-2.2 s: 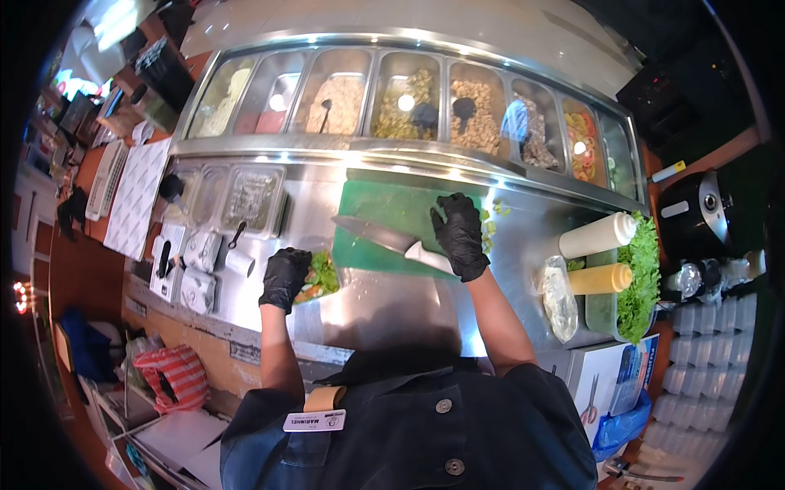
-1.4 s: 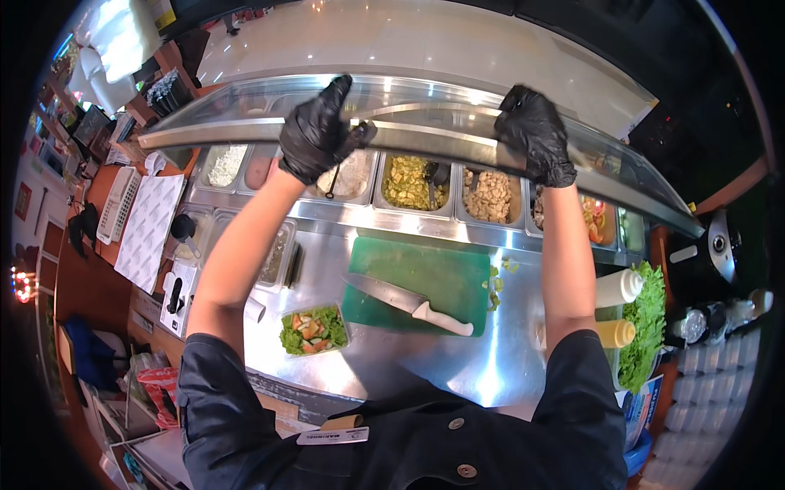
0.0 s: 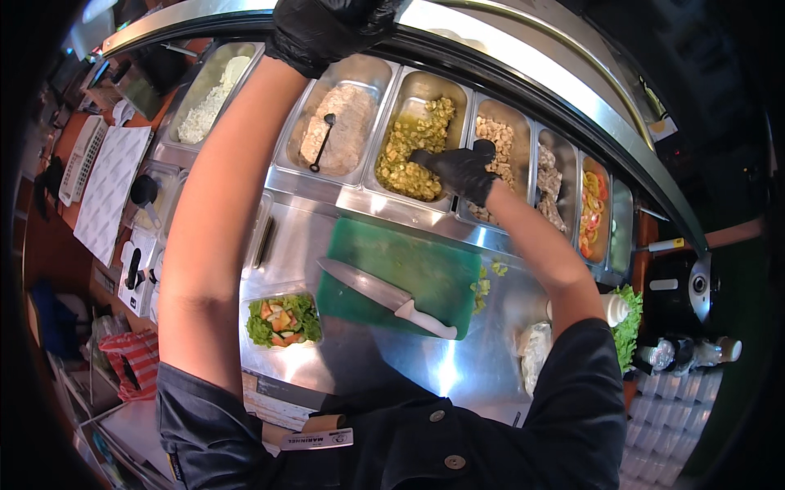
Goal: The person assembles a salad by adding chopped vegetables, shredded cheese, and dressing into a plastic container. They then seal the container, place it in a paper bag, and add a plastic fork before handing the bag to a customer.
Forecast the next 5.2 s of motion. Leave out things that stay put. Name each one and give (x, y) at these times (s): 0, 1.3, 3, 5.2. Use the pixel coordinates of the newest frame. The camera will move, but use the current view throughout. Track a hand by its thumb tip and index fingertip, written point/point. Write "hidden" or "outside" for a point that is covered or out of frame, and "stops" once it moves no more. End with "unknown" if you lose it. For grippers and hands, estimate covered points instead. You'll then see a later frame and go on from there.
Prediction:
black measuring scoop: (423, 158) (424, 168) hidden (276, 308)
right hand: (436, 173)/(419, 161) (415, 173)/(438, 162) (282, 331)/(271, 305) (287, 316)/(288, 311)

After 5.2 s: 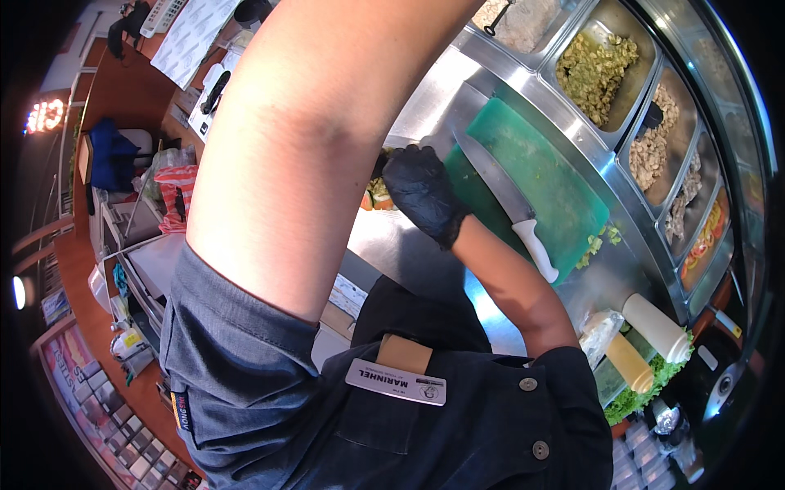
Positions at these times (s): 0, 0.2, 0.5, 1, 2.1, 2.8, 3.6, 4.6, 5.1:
glass display lid with steel frame: hidden hidden hidden (736, 94) (601, 42) stops
black measuring scoop: (385, 165) (373, 185) (393, 165) (470, 121) hidden hidden hidden hidden hidden
chrome faucet handle: hidden hidden hidden hidden hidden (139, 388) (146, 347) stops
right hand: (392, 179)/(394, 174) (405, 180)/(406, 172) (429, 174)/(426, 162) (487, 165)/(477, 152) (695, 255)/(680, 116) (132, 321)/(138, 330) (144, 338)/(144, 334) (151, 314)/(151, 313) (149, 317)/(150, 315)

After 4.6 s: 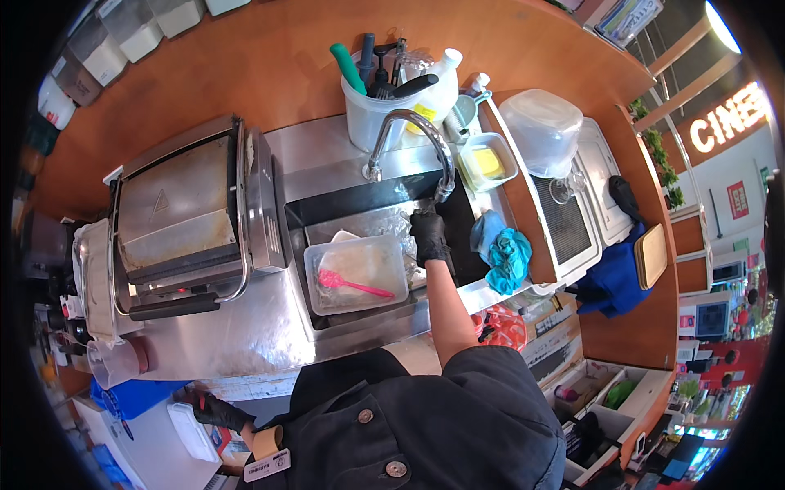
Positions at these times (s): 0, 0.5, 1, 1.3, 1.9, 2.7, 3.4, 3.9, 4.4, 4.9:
chrome faucet handle: (372, 171) (372, 171) (372, 171) (372, 171) (372, 173) (334, 202) hidden hidden hidden hidden
left hand: (198, 395)/(185, 392) (202, 390)/(188, 386) (199, 403)/(188, 403) (207, 402)/(200, 398) (199, 398)/(190, 395) (222, 343)/(219, 333) (372, 450)/(384, 459) outside outside outside
right hand: (413, 213)/(413, 215) (411, 209)/(411, 217) (499, 199)/(495, 181) (386, 225)/(397, 201) (366, 190)/(384, 159) (347, 252)/(393, 214) (419, 417)/(470, 411) outside outside unknown

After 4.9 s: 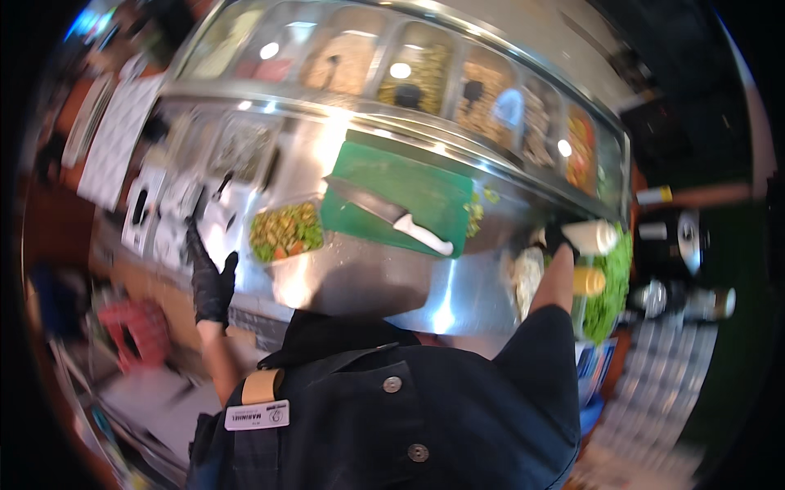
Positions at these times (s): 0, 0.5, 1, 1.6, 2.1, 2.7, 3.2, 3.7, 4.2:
white squeeze bottle: (581, 238) (515, 216) (442, 192) (369, 195) (346, 173) (346, 160) (406, 178) (357, 184) (324, 170)
left hand: (232, 257)/(192, 222) (277, 314)/(233, 303) (218, 243)/(173, 223) (258, 191)/(264, 124) (339, 213)/(346, 121) (348, 192)/(337, 104) (382, 218)/(378, 128) (361, 228)/(352, 139) (333, 202)/(323, 117)
right hand: (566, 207)/(590, 215) (548, 211)/(529, 196) (433, 201)/(472, 154) (355, 187)/(407, 154) (332, 175)/(367, 122) (343, 157)/(362, 115) unknown

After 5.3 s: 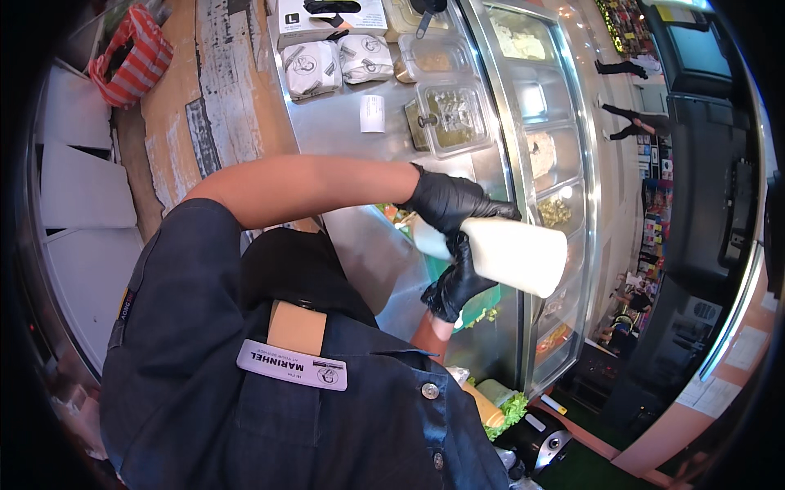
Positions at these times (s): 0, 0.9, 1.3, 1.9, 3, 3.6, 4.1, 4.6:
black measuring cup with long handle: (428, 9) (428, 9) (428, 9) (428, 9) (428, 9) (428, 9) outside (476, 82)
white squeeze bottle: (493, 250) (492, 191) (489, 184) (515, 232) (523, 350) (508, 372) (508, 364) (508, 364)
left hand: (477, 245)/(526, 225) (464, 197)/(494, 175) (455, 188)/(483, 167) (487, 217)/(515, 212) (548, 227)/(555, 209) (380, 37)/(386, 32) (386, 19)/(388, 20) (389, 17)/(393, 19)
right hand: (474, 220)/(516, 213) (461, 178)/(492, 173) (455, 173)/(483, 168) (487, 213)/(519, 211) (527, 325)/(534, 325) (523, 347)/(525, 344) (427, 39)/(439, 43) (460, 111)/(468, 100)

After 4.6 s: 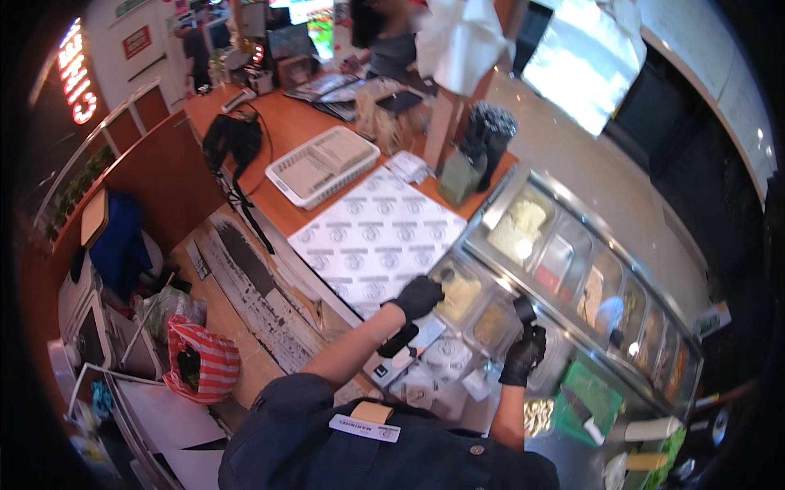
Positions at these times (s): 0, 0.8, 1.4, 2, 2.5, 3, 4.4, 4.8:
clear cheese container lid: (456, 289) (466, 280) (469, 273) (472, 273) (473, 271) (474, 271) (477, 276) (476, 277)
small black long-handled spoon: hidden (410, 304) (452, 291) (452, 298) (462, 303) (465, 303) (557, 438) (551, 438)
left hand: (433, 303)/(435, 301) (445, 281)/(445, 275) (452, 273)/(453, 268) (454, 275)/(453, 269) (458, 264)/(459, 258) (459, 264)/(461, 259) (439, 266)/(446, 258) (438, 267)/(446, 258)
right hand: (526, 334)/(526, 321) (425, 318)/(427, 303) (456, 314)/(451, 304) (471, 310)/(469, 306) (485, 327)/(483, 320) (486, 324)/(486, 319) (555, 464)/(559, 461) (550, 465)/(556, 462)

